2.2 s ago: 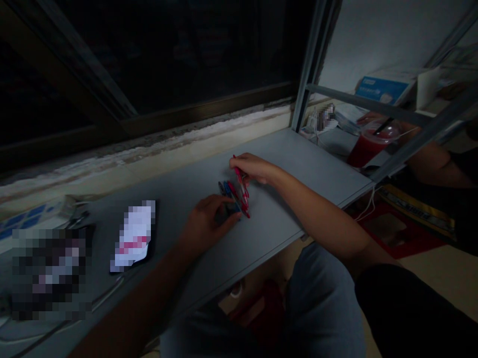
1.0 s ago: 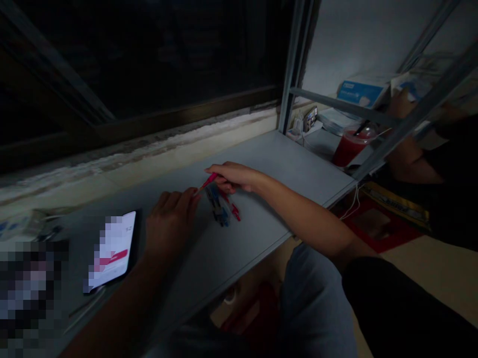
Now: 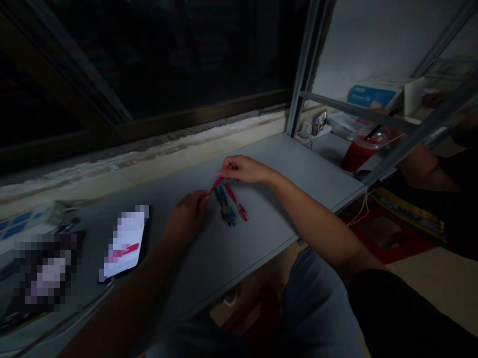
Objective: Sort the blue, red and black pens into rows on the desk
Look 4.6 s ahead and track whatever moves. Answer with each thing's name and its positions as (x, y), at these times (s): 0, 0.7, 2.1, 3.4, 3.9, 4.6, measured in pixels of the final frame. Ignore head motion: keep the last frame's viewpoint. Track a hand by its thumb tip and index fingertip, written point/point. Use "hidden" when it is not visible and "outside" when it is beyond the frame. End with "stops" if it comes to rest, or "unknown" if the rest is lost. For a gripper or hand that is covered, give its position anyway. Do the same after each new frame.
red pen: (216, 185) (217, 176) (216, 182) (224, 203) (225, 199) (226, 197)
left hand: (207, 198)/(209, 197) (208, 199)/(211, 195) (205, 197)/(207, 194) (237, 228)/(235, 221) (239, 233)/(235, 217) (235, 225)/(235, 219)
right hand: (218, 178)/(222, 175) (221, 169)/(221, 162) (215, 181)/(223, 178) (209, 181)/(227, 189) (209, 192)/(227, 196) (209, 190)/(227, 195)

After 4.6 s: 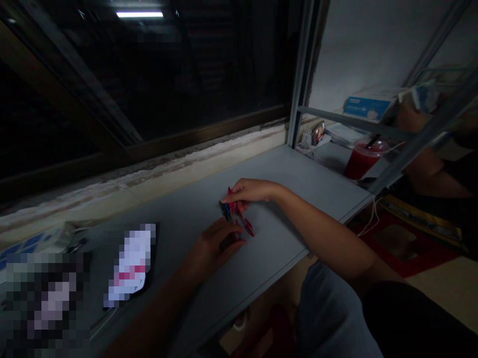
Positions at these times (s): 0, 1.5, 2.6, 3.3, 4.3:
red pen: (233, 212) (231, 209) (239, 229) (241, 212) (222, 203)
red pen: (245, 220) (237, 219) (255, 212) stops
blue pen: (227, 212) (226, 212) (230, 220) (226, 212) (228, 223)
black pen: hidden (223, 213) (224, 218) (223, 221) (223, 228)
left hand: (243, 241)/(243, 234) (239, 235)/(238, 226) (238, 227)/(235, 223) (232, 226)/(231, 228) (216, 216)/(222, 215)
right hand: (216, 205)/(234, 210) (213, 197)/(229, 206) (229, 205)/(237, 204) (227, 202)/(239, 207) (215, 195)/(233, 200)

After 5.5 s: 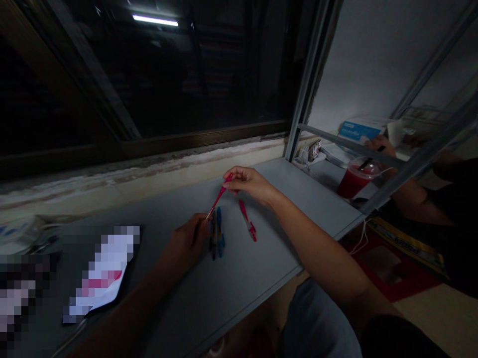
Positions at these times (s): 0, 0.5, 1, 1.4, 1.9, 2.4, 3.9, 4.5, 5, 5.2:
red pen: (217, 200) (217, 201) (215, 205) (218, 207) (217, 210) (218, 208) (235, 221) (236, 226) (236, 222) (236, 222)
left hand: (209, 223)/(212, 223) (208, 221)/(211, 223) (206, 221)/(208, 221) (207, 222)/(209, 223) (212, 225)/(212, 230) (220, 232)/(216, 213) (234, 249)/(240, 240) (236, 251)/(242, 242) (235, 248)/(241, 244) (237, 252)/(243, 245)
right hand: (221, 188)/(226, 179) (222, 191)/(222, 185) (217, 198)/(226, 199) (216, 198)/(230, 205) (217, 202)/(225, 205) (213, 194)/(229, 201) (224, 211)/(235, 211) (228, 211)/(238, 213) stops

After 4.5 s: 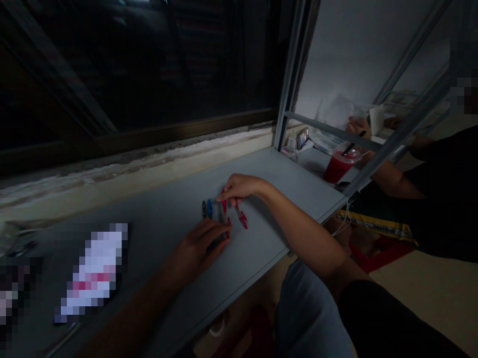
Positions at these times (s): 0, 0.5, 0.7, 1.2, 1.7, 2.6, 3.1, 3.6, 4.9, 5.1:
red pen: (226, 216) (225, 212) (225, 212) (224, 213) (225, 214) (221, 210) (232, 217) (236, 218) stops
blue pen: (211, 213) (211, 213) (211, 213) (211, 213) (211, 213) (211, 213) (211, 212) (208, 217) (209, 200) (211, 199)
black pen: (205, 213) (205, 213) (205, 213) (205, 213) (205, 213) (205, 213) (205, 213) (203, 215) (200, 245) (200, 245)
left hand: (226, 239)/(232, 230) (225, 237)/(231, 232) (228, 240)/(233, 233) (227, 239)/(232, 236) (228, 240)/(234, 239) (224, 235)/(231, 232) (227, 234)/(229, 224) (216, 227)/(208, 225) (205, 217)/(203, 211) (205, 216)/(207, 215)
right hand: (217, 202)/(228, 204) (217, 205)/(228, 206) (217, 205)/(228, 206) (218, 205)/(228, 207) (219, 207)/(229, 207) (215, 200)/(225, 203) (221, 200)/(230, 205) (215, 200)/(228, 201) (201, 186)/(224, 190) (204, 188)/(224, 191)

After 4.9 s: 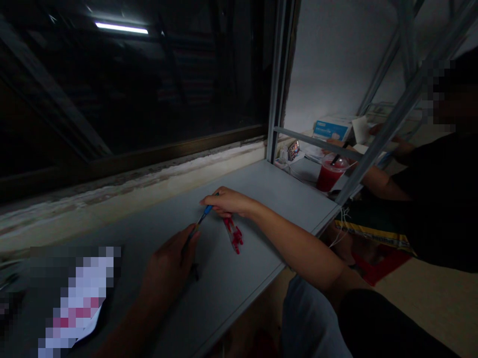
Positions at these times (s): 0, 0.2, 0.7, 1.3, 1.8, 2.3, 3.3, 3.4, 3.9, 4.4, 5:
blue pen: (201, 220) (204, 218) (204, 214) (200, 217) (204, 218) (206, 206) (203, 220) (203, 220) (202, 219) (201, 220) (213, 234)
left hand: (199, 236)/(198, 229) (199, 235)/(201, 233) (194, 232)/(201, 244) (191, 231)/(198, 240) (194, 232)/(201, 238) (197, 234)/(196, 245) (197, 232)/(198, 239) (197, 233)/(199, 235) (195, 232)/(197, 235) (195, 231)/(196, 240) (223, 260)/(222, 249)
right hand: (195, 204)/(218, 206) (198, 206)/(218, 207) (199, 217)/(212, 211) (204, 211)/(209, 208) (207, 210)/(214, 209) (208, 191)/(209, 187) (202, 211)/(218, 214) (202, 207)/(222, 216) (205, 214)/(211, 210) (204, 212)/(217, 211) (202, 213)/(220, 213)

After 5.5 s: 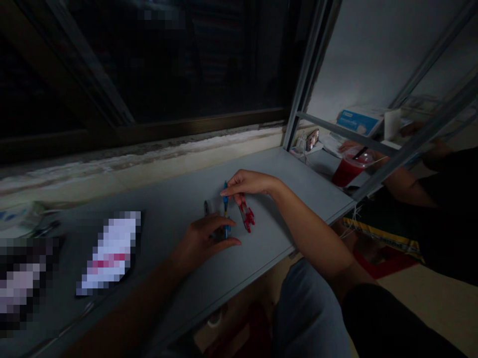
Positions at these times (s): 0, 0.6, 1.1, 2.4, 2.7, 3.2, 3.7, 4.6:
blue pen: (226, 209) (227, 208) (229, 209) (238, 215) (235, 216) (243, 216) stops
black pen: (207, 212) (207, 212) (207, 212) (208, 226) (204, 226) (213, 205) (218, 199) (218, 199)
left hand: (238, 238)/(234, 227) (240, 239)/(235, 229) (240, 239)/(237, 230) (220, 215)/(211, 207) (208, 219)/(207, 210) (213, 211)/(209, 201) (217, 212)/(212, 201) (214, 209)/(219, 213)
right hand: (217, 197)/(233, 199) (219, 198)/(233, 200) (220, 202)/(236, 200) (230, 199)/(242, 201) (231, 201)/(242, 199) (230, 210)/(239, 207) (205, 189)/(230, 197) (223, 195)/(226, 187)

